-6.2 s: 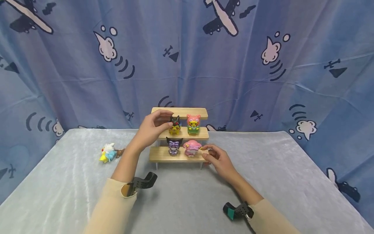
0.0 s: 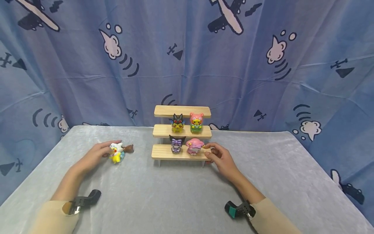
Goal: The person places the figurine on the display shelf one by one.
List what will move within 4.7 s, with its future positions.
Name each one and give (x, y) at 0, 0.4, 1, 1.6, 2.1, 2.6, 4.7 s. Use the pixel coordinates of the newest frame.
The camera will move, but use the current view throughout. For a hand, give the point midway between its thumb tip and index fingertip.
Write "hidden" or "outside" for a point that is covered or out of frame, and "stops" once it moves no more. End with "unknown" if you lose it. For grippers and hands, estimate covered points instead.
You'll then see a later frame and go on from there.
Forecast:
yellow Pikachu figurine with white hood: (117, 152) (118, 152) (118, 147) (122, 140) (135, 126) (149, 111) (198, 102)
left hand: (129, 145) (131, 147) (132, 145) (135, 137) (149, 124) (163, 111) (211, 103)

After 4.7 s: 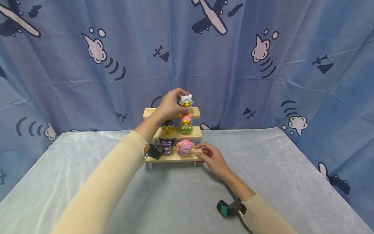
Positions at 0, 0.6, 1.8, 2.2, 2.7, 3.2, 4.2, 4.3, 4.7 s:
left hand: (199, 104) (200, 103) (191, 103) (180, 105) (156, 113) (132, 133) (134, 150) (133, 150) (131, 141)

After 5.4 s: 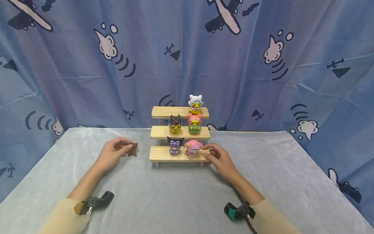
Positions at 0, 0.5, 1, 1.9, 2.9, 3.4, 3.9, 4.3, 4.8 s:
small brown animal figurine: (132, 149) (132, 151) (131, 155) (132, 157) (133, 152) (130, 148) (129, 145) (130, 133) (142, 115)
left hand: (142, 144) (142, 145) (141, 154) (144, 152) (145, 153) (144, 147) (143, 145) (146, 133) (157, 115)

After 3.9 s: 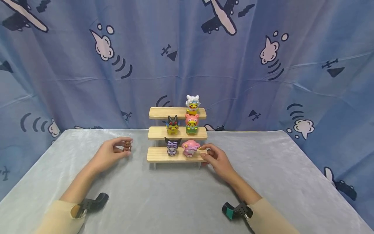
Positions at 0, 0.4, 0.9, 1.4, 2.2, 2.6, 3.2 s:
small brown animal figurine: (127, 146) (128, 134) (139, 116) (155, 104) (159, 105) (166, 106) (171, 105)
left hand: (141, 145) (143, 133) (154, 116) (169, 103) (172, 104) (179, 106) (186, 106)

